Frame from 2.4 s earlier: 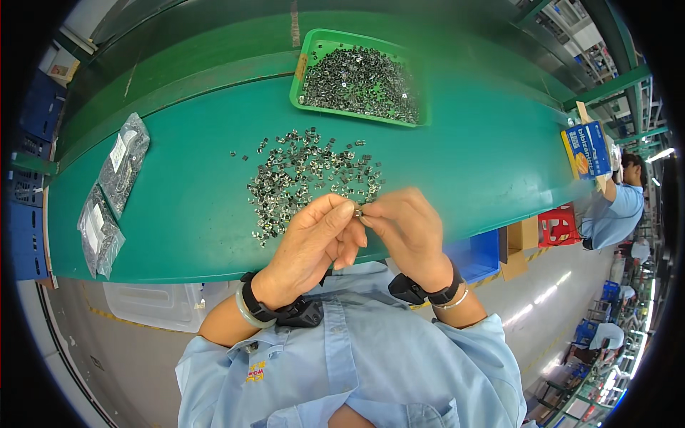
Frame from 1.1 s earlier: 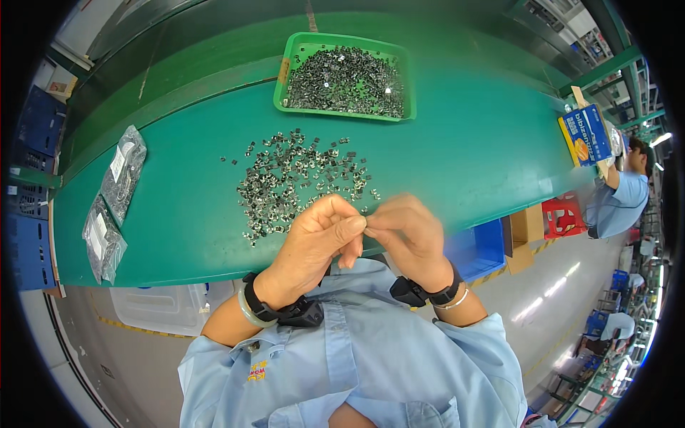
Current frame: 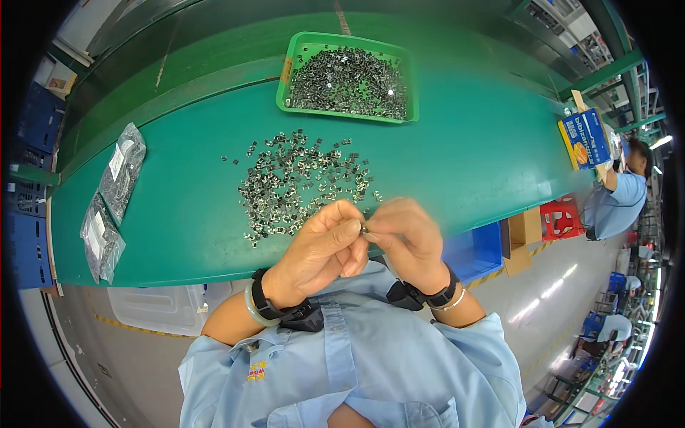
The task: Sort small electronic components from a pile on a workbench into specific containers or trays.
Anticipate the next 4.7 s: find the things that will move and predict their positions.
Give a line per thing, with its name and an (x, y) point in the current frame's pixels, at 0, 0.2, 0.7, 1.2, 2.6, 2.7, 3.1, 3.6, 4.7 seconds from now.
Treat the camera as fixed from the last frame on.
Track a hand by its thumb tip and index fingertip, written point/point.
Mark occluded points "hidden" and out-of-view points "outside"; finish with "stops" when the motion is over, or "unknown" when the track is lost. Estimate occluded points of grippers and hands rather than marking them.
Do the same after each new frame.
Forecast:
small black and silver component: hidden hidden hidden hidden (379, 199) (377, 197) (371, 210) (343, 215) (347, 218)
left hand: (348, 217)/(358, 226) (351, 219)/(358, 227) (361, 224)/(358, 232) (356, 219)/(363, 231) (331, 231)/(340, 232) (331, 232)/(341, 232) (337, 222)/(347, 224) (332, 213)/(348, 217) (336, 215)/(346, 218)
right hand: (366, 235)/(373, 227) (367, 238)/(372, 230) (375, 234)/(377, 230) (373, 235)/(378, 226) (381, 205)/(388, 194) (382, 205)/(388, 196) (374, 218)/(372, 180) (355, 221)/(339, 182) (359, 224)/(357, 214)

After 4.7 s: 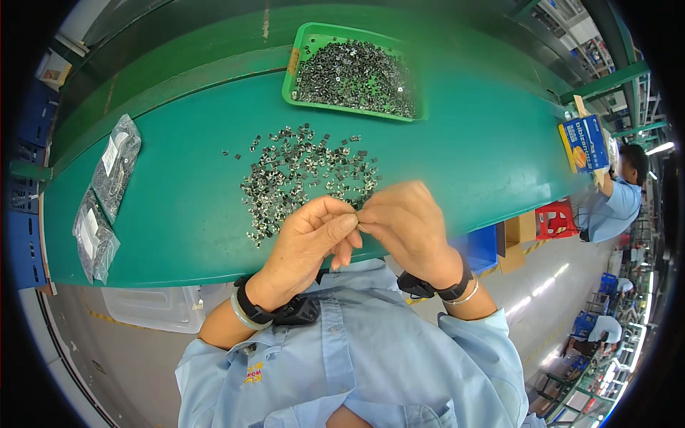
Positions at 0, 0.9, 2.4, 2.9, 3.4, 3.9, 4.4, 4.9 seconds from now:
small black and silver component: hidden hidden hidden hidden (391, 181) (367, 216) (356, 228) (358, 223)
right hand: (369, 225)/(368, 215) (367, 233)/(373, 224) (369, 233)/(371, 227) (403, 169)/(404, 163) (400, 189)/(402, 177) (379, 225)/(381, 212) (366, 236)/(369, 220) (366, 230)/(368, 220)

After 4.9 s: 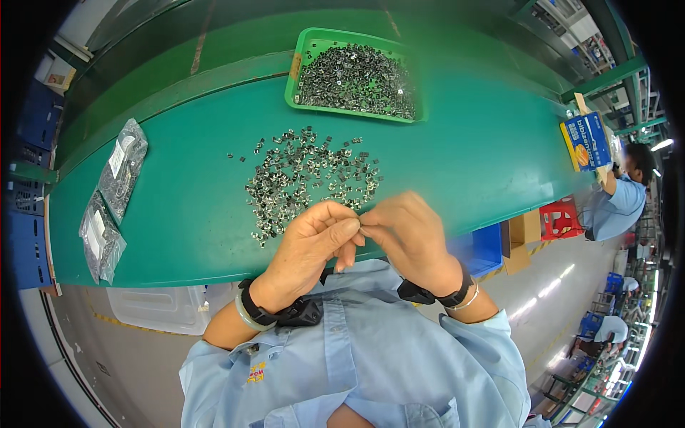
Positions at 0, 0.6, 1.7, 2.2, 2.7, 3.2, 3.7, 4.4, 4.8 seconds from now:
small black and silver component: (360, 223) (361, 228) (360, 236) (365, 226) (367, 212) hidden hidden hidden hidden
small black and silver component: hidden hidden hidden hidden hidden hidden (381, 186) (356, 221) (355, 219)
right hand: (367, 230)/(369, 219) (365, 237)/(368, 224) (365, 243)/(370, 235) (367, 233)/(373, 228) (376, 211)/(380, 204) (402, 147)/(404, 137) (392, 193)/(394, 182) (365, 228)/(366, 215) (367, 225)/(368, 215)

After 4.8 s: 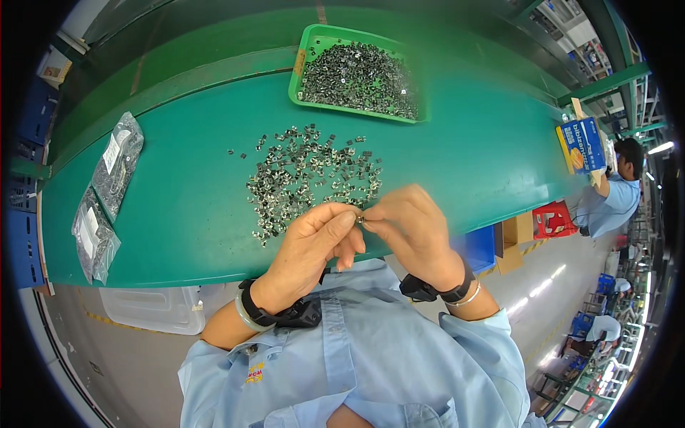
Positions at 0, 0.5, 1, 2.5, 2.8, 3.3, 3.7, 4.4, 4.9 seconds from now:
small black and silver component: (360, 218) (358, 224) (365, 235) (366, 231) hidden hidden hidden hidden hidden
small black and silver component: hidden hidden hidden hidden hidden (386, 157) (379, 176) (356, 229) (355, 223)
left hand: (347, 216)/(362, 218) (348, 221)/(354, 227) (356, 228)/(356, 233) (353, 226)/(362, 232) (344, 216)/(354, 215) (347, 228)/(355, 226) (341, 218)/(349, 215) (341, 223)/(356, 226) (343, 220)/(355, 226)
right hand: (371, 225)/(373, 215) (364, 234)/(368, 222) (370, 239)/(374, 228) (367, 238)/(372, 230) (403, 139)/(404, 130) (393, 162)/(390, 151) (390, 184)/(390, 173) (364, 235)/(365, 223) (365, 231)/(366, 222)

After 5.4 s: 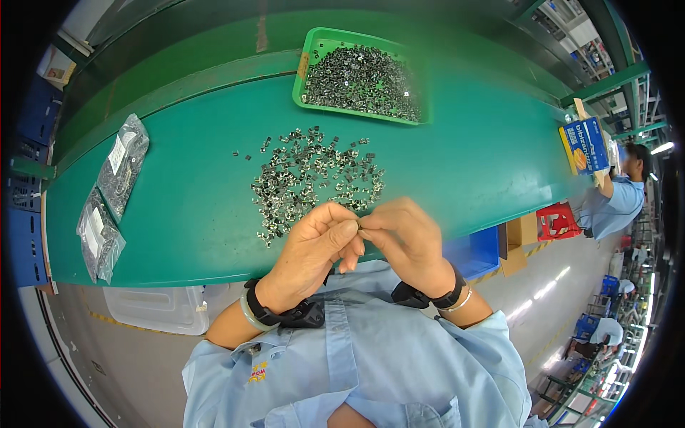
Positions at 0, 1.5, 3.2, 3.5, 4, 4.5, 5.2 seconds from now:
small black and silver component: hidden hidden (385, 172) (385, 183) (356, 219) stops
left hand: (347, 221)/(356, 227) (356, 221)/(357, 231) (348, 222)/(358, 221) (350, 216)/(358, 213) (343, 213)/(356, 220) (341, 212)/(353, 223) (342, 214)/(352, 225)
right hand: (364, 233)/(367, 223) (368, 236)/(374, 231) (395, 175)/(392, 167) (397, 189)/(397, 180) (368, 226)/(366, 215) (365, 227)/(364, 216) (361, 228)/(363, 218)

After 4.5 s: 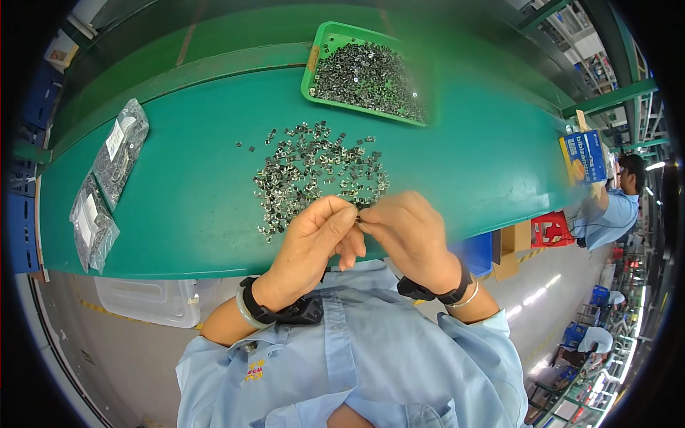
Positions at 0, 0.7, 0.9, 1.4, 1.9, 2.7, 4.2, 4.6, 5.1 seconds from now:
small black and silver component: (359, 217) (359, 218) (360, 222) (364, 222) (367, 229) (369, 224) hidden hidden hidden
small black and silver component: hidden hidden hidden hidden hidden hidden (390, 207) (376, 220) (371, 223)
left hand: (346, 210)/(357, 222) (347, 212)/(357, 223) (347, 213)/(355, 222) (352, 214)/(358, 224) (352, 219)/(359, 226) (354, 215)/(360, 226) (351, 219)/(360, 221) (364, 221)/(372, 223) (360, 221)/(367, 222)
right hand: (369, 226)/(369, 214) (365, 226)/(369, 217) (365, 228)/(368, 219) (370, 227)/(374, 220) (370, 234)/(376, 226) (371, 230)/(376, 224) (393, 218)/(399, 205) (380, 230)/(388, 218) (373, 230)/(380, 218)

